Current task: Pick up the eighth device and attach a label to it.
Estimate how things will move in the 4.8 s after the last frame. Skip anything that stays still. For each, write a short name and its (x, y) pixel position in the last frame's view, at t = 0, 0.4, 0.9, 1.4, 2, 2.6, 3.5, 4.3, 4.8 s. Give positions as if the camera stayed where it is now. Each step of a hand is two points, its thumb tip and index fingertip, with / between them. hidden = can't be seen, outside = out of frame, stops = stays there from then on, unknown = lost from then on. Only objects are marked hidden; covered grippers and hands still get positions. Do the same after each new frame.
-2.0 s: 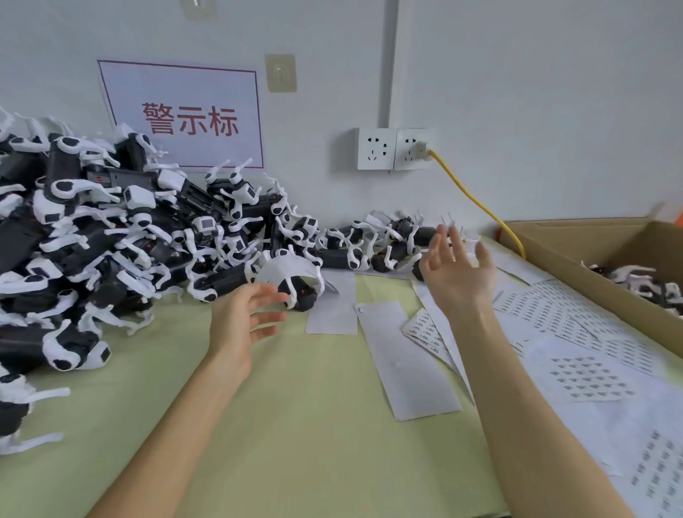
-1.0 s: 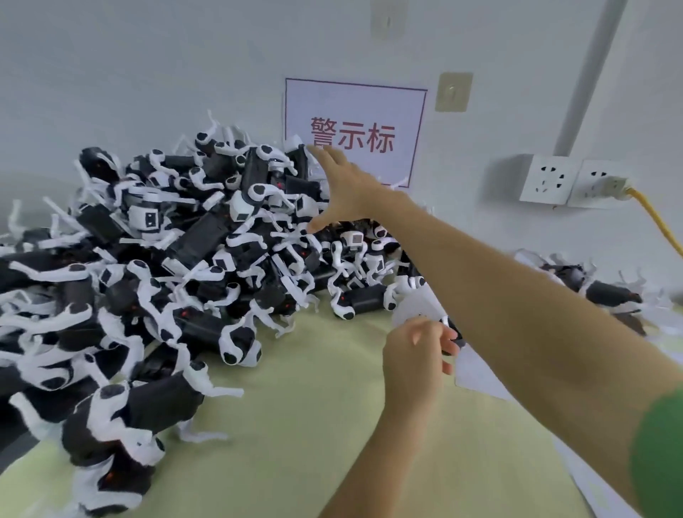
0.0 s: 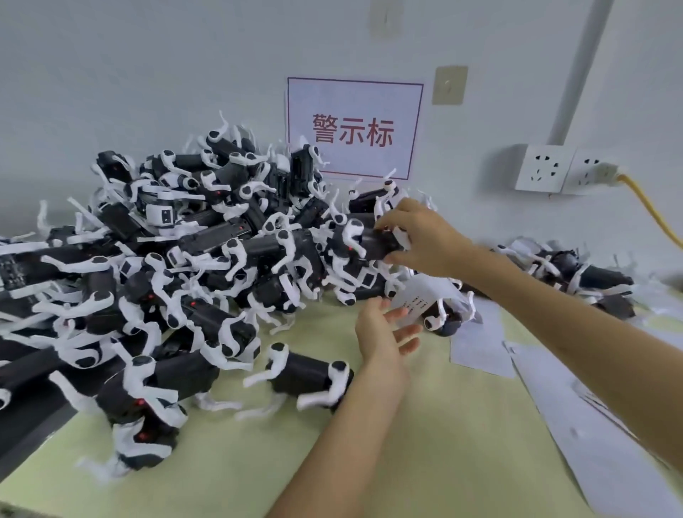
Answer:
black and white robot dog toy: (370, 241) (476, 259) (479, 326) (488, 314) (506, 300) (509, 324) (429, 297) (449, 318) (451, 322)
long blank backing sheet: (592, 433) (592, 433) (592, 433) (592, 433) (592, 433) (592, 433) (592, 433) (592, 433) (576, 441)
left hand: (385, 304)/(397, 303) (436, 305)/(458, 315) (461, 301)/(470, 302) (456, 298)/(448, 300) (468, 300)/(468, 314) (504, 322)/(500, 321) (414, 269)/(434, 282) (437, 290)/(445, 306) (462, 303)/(462, 314)
right hand: (388, 257)/(377, 225) (477, 294)/(485, 263) (503, 321)/(484, 298) (482, 336)/(478, 297) (508, 296)/(498, 288) (507, 304)/(500, 325) (491, 316)/(471, 319) (547, 369)/(539, 361) (516, 366)/(509, 338)

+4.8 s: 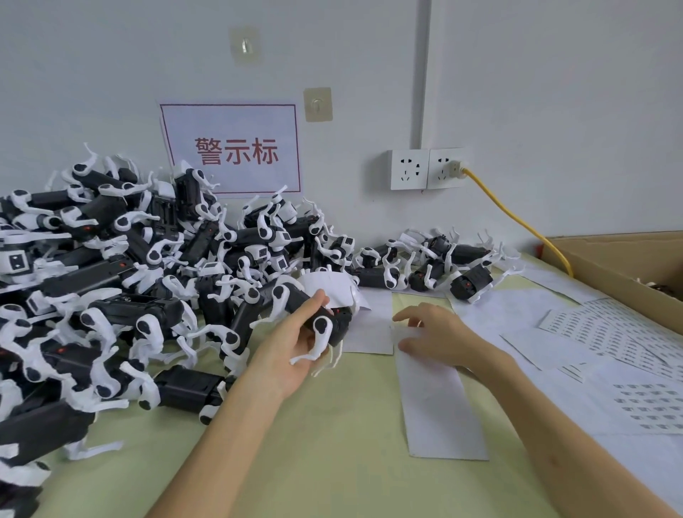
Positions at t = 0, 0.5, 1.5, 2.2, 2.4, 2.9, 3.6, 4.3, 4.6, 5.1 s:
black and white robot dog toy: (313, 314) (364, 352) (316, 314) (304, 304) (309, 307) (322, 312) (326, 316) (291, 313) (295, 306) (327, 320)
small curled label sheet: (333, 287) (333, 287) (333, 287) (333, 287) (333, 287) (333, 287) (333, 287) (314, 282) (349, 232) (389, 310)
long blank backing sheet: (438, 393) (417, 370) (402, 350) (365, 304) (362, 329) (385, 326) (480, 320) (479, 304) stops
short blank backing sheet: (368, 325) (368, 325) (435, 378) (445, 369) stops
left hand: (329, 296)/(335, 306) (389, 360)/(395, 344) (317, 283)/(331, 295) (289, 270)/(325, 270) (301, 273)/(334, 281) (318, 278)/(347, 282) (322, 282)/(351, 300) (287, 282)/(307, 302) (279, 272)/(315, 293) (319, 276)/(361, 297)
right hand: (400, 342)/(394, 319) (400, 295)/(401, 276) (371, 340)/(364, 323) (412, 331)/(388, 308) (405, 340)/(372, 314) (401, 296)/(396, 267) (483, 299)/(496, 322) (352, 292)/(340, 283) (396, 226)/(381, 222) (424, 264)/(418, 248)

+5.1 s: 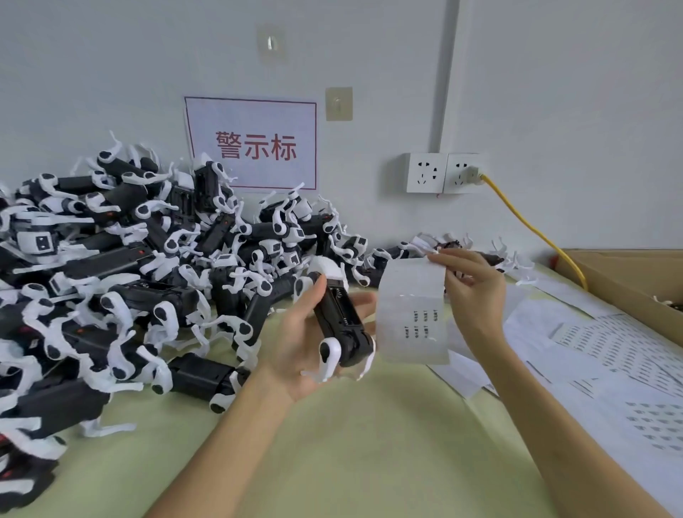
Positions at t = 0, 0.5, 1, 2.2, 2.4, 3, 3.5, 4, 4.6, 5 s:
black and white robot dog toy: (340, 318) (364, 343) (357, 331) (363, 334) (361, 332) (354, 326) stops
small curled label sheet: (412, 312) (426, 308) (381, 300) (371, 281) (375, 294) (377, 301) (381, 306) (386, 316) (381, 311) (380, 312)
left hand: (335, 274)/(375, 298) (375, 301)/(407, 312) (360, 295)/(391, 307) (375, 305)/(399, 308) (370, 301)/(394, 304) (356, 293)/(383, 295) (360, 295)/(385, 298) (360, 293)/(384, 292) (356, 295)/(383, 300) (357, 297)/(380, 301)
right hand: (439, 268)/(433, 252) (454, 269)/(440, 246) (396, 308)/(394, 294) (392, 315)/(402, 312) (394, 310)/(399, 313) (390, 317)/(393, 310) (395, 316)/(390, 316) (392, 314)/(391, 307) (387, 313)/(389, 316) (396, 308)/(388, 314)

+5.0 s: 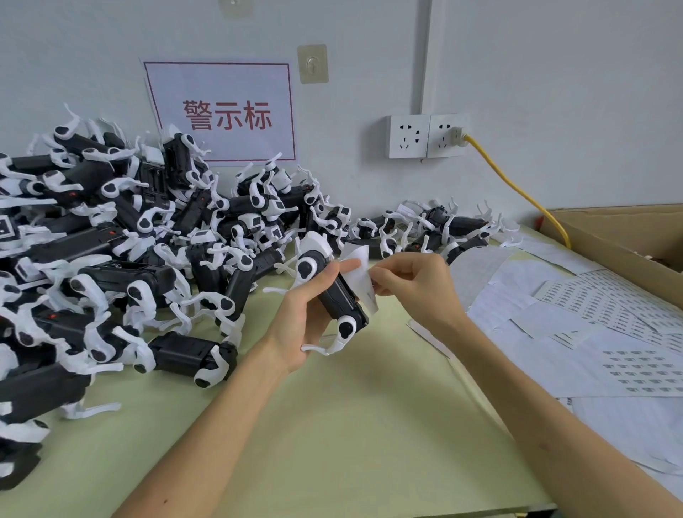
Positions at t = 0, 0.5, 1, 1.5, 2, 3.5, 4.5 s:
black and white robot dog toy: (335, 289) (330, 288) (332, 290) (296, 276) (328, 283) (331, 285) (367, 242)
small curled label sheet: (359, 276) (366, 276) (369, 278) (372, 310) stops
left hand: (337, 264)/(361, 268) (332, 255)/(358, 265) (336, 260)/(361, 270) (301, 247)/(309, 261) (329, 253)/(352, 269) (337, 254)/(355, 270) (316, 256)/(337, 263)
right hand: (379, 274)/(371, 280) (395, 257)/(388, 255) (396, 259)/(391, 262) (399, 264)/(386, 239) (383, 271)/(364, 236) (377, 261)/(377, 267) (413, 235)/(394, 220)

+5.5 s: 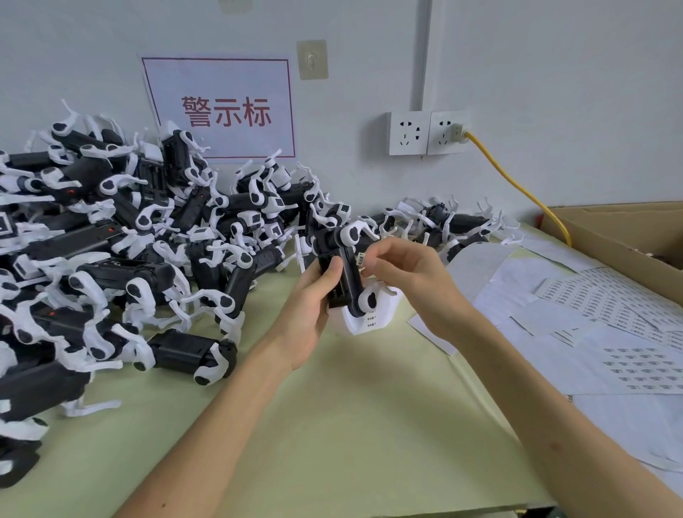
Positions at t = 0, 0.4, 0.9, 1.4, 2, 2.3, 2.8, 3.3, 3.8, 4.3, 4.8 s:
black and white robot dog toy: (345, 272) (345, 276) (347, 277) (348, 278) (354, 277) (358, 282) (352, 280) (354, 283) (351, 281) (352, 300) (593, 166)
left hand: (343, 256)/(359, 252) (351, 265)/(358, 251) (354, 268)/(359, 252) (355, 269)/(360, 256) (352, 260)/(373, 255) (354, 260)/(383, 258) (348, 257)/(381, 258) (350, 258)/(382, 255) (348, 257)/(378, 258) (346, 263)/(392, 304) (310, 251)/(353, 269)
right hand: (364, 263)/(365, 267) (367, 258)/(366, 268) (365, 256)/(367, 265) (365, 258)/(369, 266) (366, 256)/(366, 264) (361, 259)/(372, 270) (365, 258)/(377, 271) (361, 262)/(372, 272) (363, 264)/(377, 265) (393, 283)/(370, 280) (586, 208)/(539, 204)

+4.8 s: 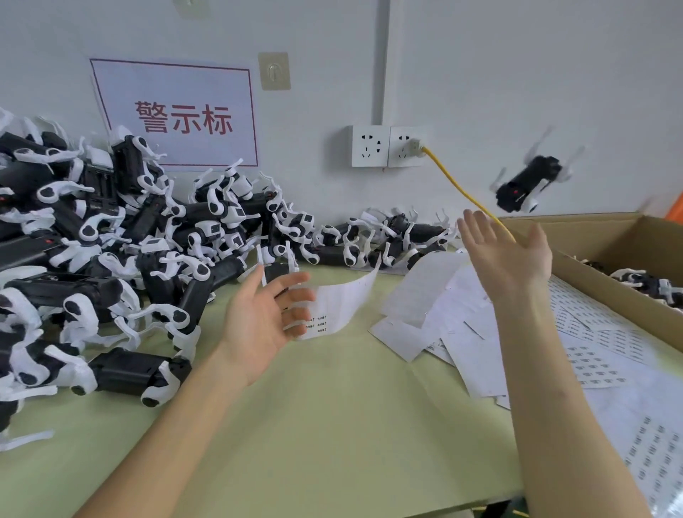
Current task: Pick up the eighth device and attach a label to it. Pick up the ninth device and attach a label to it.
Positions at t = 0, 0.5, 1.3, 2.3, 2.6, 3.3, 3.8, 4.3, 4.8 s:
black and white robot dog toy: (277, 273) (277, 273) (266, 281) (279, 266) (283, 262) (243, 248) (263, 259) (275, 256) (300, 278)
left hand: (269, 263)/(313, 280) (261, 276)/(277, 284) (266, 298)/(261, 296) (275, 288)/(294, 286) (269, 275)/(285, 265) (232, 238)/(281, 236) (260, 245)/(291, 250) (269, 250)/(303, 251) (309, 272)/(318, 264)
right hand: (526, 220)/(487, 216) (396, 228)/(391, 218) (292, 287)/(292, 290) (283, 285)/(292, 281) (298, 276)/(300, 271) (309, 255)/(311, 256) (271, 292)/(271, 243) (287, 271)/(284, 240) (307, 258)/(306, 248)

